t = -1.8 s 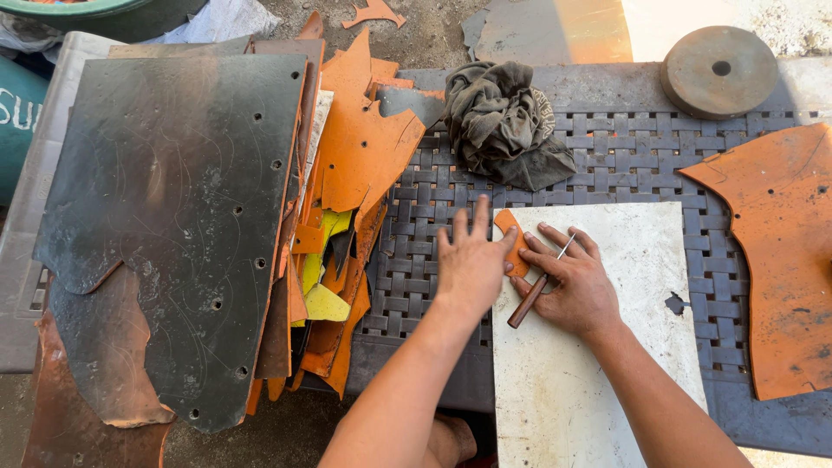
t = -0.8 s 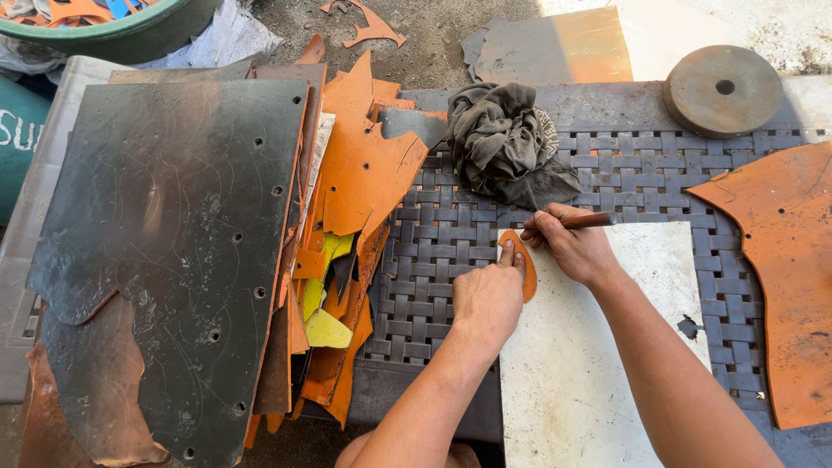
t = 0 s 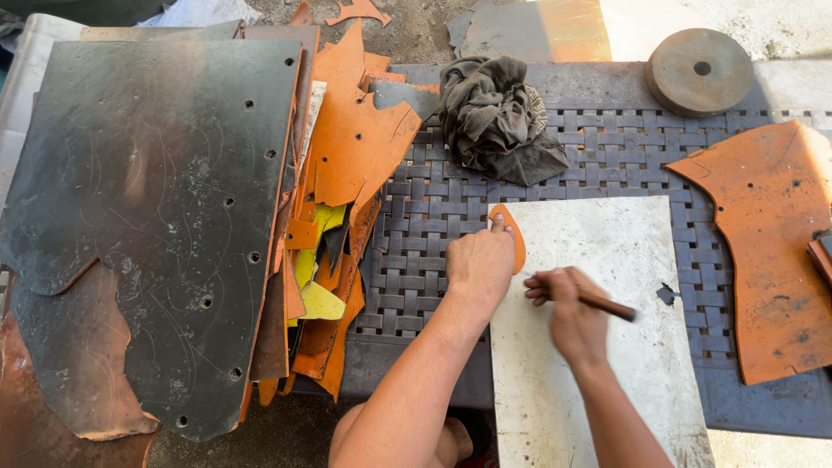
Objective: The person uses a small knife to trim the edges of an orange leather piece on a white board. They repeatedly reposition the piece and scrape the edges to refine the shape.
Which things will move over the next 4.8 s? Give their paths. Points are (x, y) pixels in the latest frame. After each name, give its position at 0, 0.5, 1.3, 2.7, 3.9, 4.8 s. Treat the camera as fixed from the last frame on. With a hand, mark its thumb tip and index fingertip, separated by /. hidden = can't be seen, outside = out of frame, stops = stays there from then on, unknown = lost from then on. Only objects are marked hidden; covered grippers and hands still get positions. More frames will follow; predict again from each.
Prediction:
small curved orange leather piece: (511, 237) (515, 259) hidden (502, 257) (503, 239) (490, 305)
thin knife tool with brown wooden handle: (588, 299) (538, 311) (574, 289) (470, 228) (556, 157) (577, 273)
left hand: (499, 244)/(494, 219) (497, 241)/(498, 242) (505, 249)/(509, 246) (544, 276)/(536, 270) (531, 273)/(526, 256) (466, 315)/(469, 304)
right hand: (557, 269)/(537, 279) (517, 288)/(503, 281) (553, 272)/(555, 284) (459, 220)/(475, 220) (523, 151)/(526, 174) (556, 265)/(567, 258)

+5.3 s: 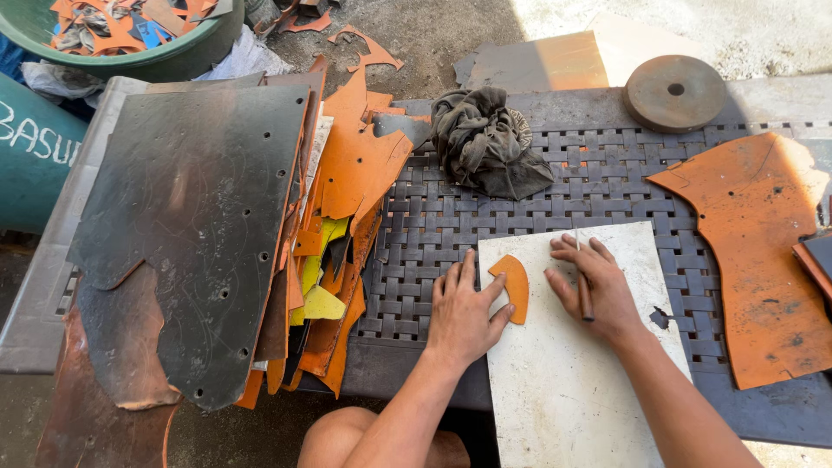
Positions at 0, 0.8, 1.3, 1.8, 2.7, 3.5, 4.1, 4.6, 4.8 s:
small curved orange leather piece: (514, 286) (523, 270) stops
thin knife tool with brown wooden handle: (582, 283) (564, 304) (564, 303) (564, 302) (565, 304) (576, 217) (566, 281) stops
left hand: (506, 307)/(502, 276) (520, 291)/(518, 262) (520, 290)/(518, 261) (504, 287)/(519, 263) (512, 293)/(518, 262) (507, 295)/(525, 266) (516, 296)/(529, 274) stops
right hand: (547, 274)/(553, 258) (522, 312)/(533, 270) (522, 311)/(532, 270) (522, 310)/(532, 269) (522, 314)/(533, 272) (548, 207)/(542, 229) (532, 315)/(545, 272) stops

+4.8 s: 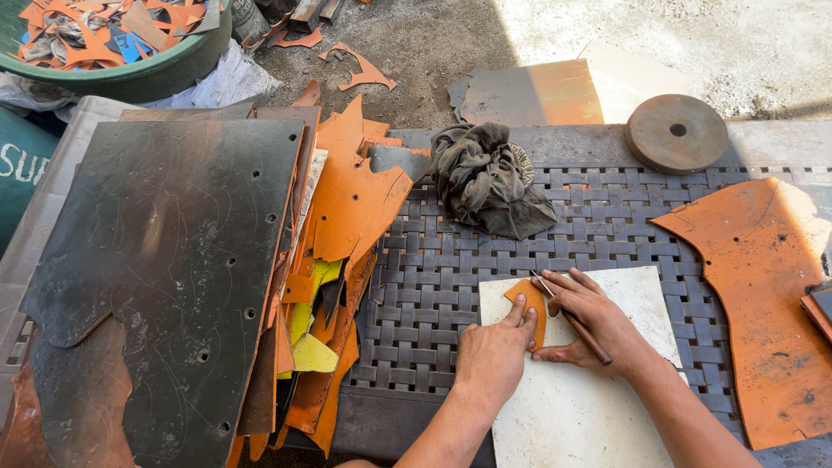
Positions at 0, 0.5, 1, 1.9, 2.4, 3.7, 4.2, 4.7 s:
small curved orange leather piece: (533, 306) (533, 305) (534, 310) (533, 308) (538, 329) hidden (531, 329) (534, 327)
thin knife tool with brown wooden handle: (576, 322) (573, 323) (606, 267) (596, 306) (609, 400) (668, 361) (534, 282) (510, 275)
left hand: (522, 340)/(531, 312) (519, 337)/(532, 312) (519, 337)/(535, 307) (518, 328)/(529, 301) (522, 325)/(522, 316) (533, 324)/(541, 317) (565, 341)/(556, 329) (563, 340)/(555, 330)
right hand: (536, 364)/(555, 315) (535, 364)/(555, 316) (585, 241)/(559, 247) (563, 288)/(562, 306) (578, 364)/(564, 366) (634, 318)/(630, 326) (504, 297)/(525, 313) (495, 297)/(517, 301)

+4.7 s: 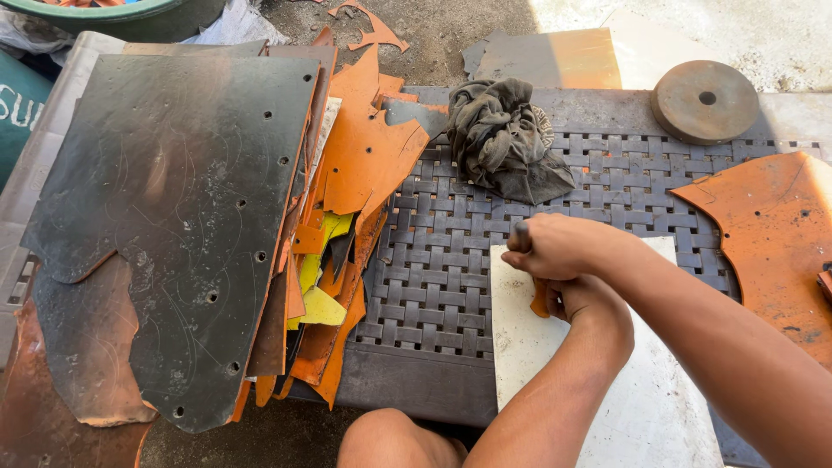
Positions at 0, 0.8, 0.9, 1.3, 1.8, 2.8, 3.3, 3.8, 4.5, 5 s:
small curved orange leather piece: (539, 296) (540, 284) (540, 283) (539, 277) (520, 313) (562, 294) (569, 280) stops
thin knife tool with brown wooden handle: (521, 239) (550, 207) (551, 205) (543, 197) (683, 332) (621, 339) (610, 326) stops
left hand: (569, 310)/(560, 299) (568, 326)/(560, 315) (568, 325)/(561, 315) (570, 311)/(560, 297) (544, 362)/(534, 348) (556, 327)/(548, 281) (565, 313)/(559, 267) (563, 306)/(562, 266) (539, 292)/(563, 264) (528, 293)/(562, 264)
right hand: (505, 261)/(527, 266) (519, 208)/(531, 233) (519, 207)/(531, 232) (523, 211)/(546, 223) (652, 305)/(650, 295) (581, 341)/(591, 299) (577, 317)/(582, 284) unknown

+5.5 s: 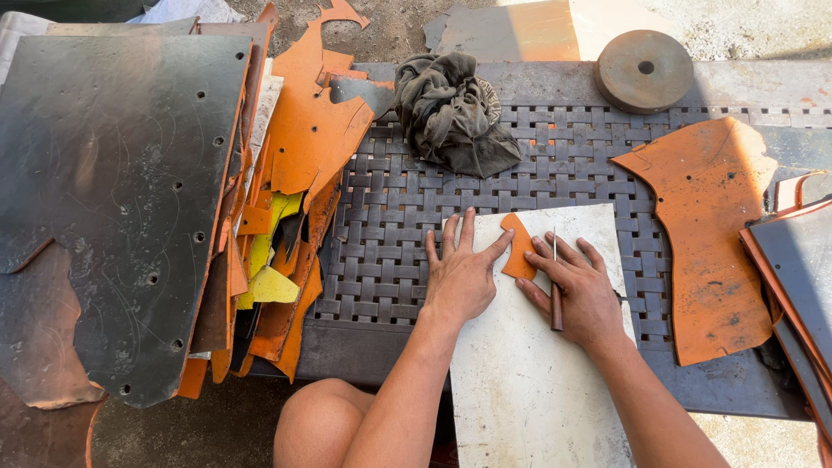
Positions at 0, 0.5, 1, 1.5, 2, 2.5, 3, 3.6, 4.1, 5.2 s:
small curved orange leather piece: (517, 247) (520, 242) (527, 242) (531, 247) (529, 252) (537, 270) (527, 266) (516, 261) (511, 262) (519, 254)
thin knife tool with brown wooden handle: (555, 289) (556, 288) (576, 209) (582, 225) (608, 321) (560, 315) (570, 316) (532, 199) (509, 209) (518, 177)
left hand: (491, 264)/(514, 235) (509, 267)/(517, 236) (511, 278)/(516, 251) (508, 266)/(518, 241) (508, 267)/(509, 262) (523, 256)/(525, 257) (525, 259)/(530, 257) (535, 269)/(536, 266) (538, 276)/(538, 271) (538, 280)/(538, 271)
right hand: (519, 285)/(527, 257) (522, 284)/(529, 258) (555, 191)/(536, 211) (556, 207)/(542, 225) (579, 284)/(550, 292) (538, 282)/(520, 292) (558, 280)/(554, 307) (501, 199)/(509, 225) (485, 224)/(500, 247) (489, 180)/(506, 208)

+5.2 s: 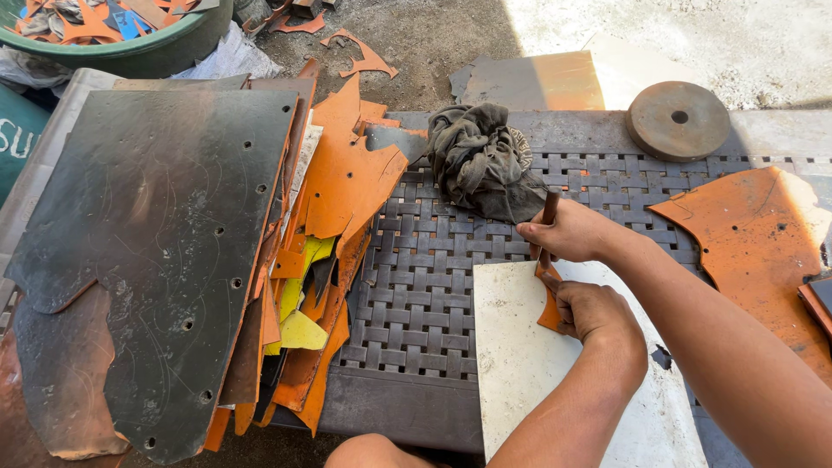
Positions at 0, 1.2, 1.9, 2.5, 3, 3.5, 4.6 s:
small curved orange leather piece: (550, 302) (519, 363) (548, 380) (550, 326) (570, 309) (577, 304) (583, 306)
thin knife tool with brown wooden handle: (547, 224) (680, 395) (648, 391) (639, 382) (615, 363) (617, 361) (624, 366)
left hand: (571, 330)/(570, 320) (533, 416)/(522, 397) (512, 368)/(530, 351) (558, 360)/(543, 316) (566, 335)/(567, 297) (574, 332)/(567, 292) (572, 327)/(575, 292)
right hand: (518, 227)/(536, 255) (652, 368)/(668, 358) (627, 373)/(645, 373) (607, 371)/(612, 338) (580, 358)/(586, 318) (586, 352)/(590, 317) (593, 353)/(594, 319)

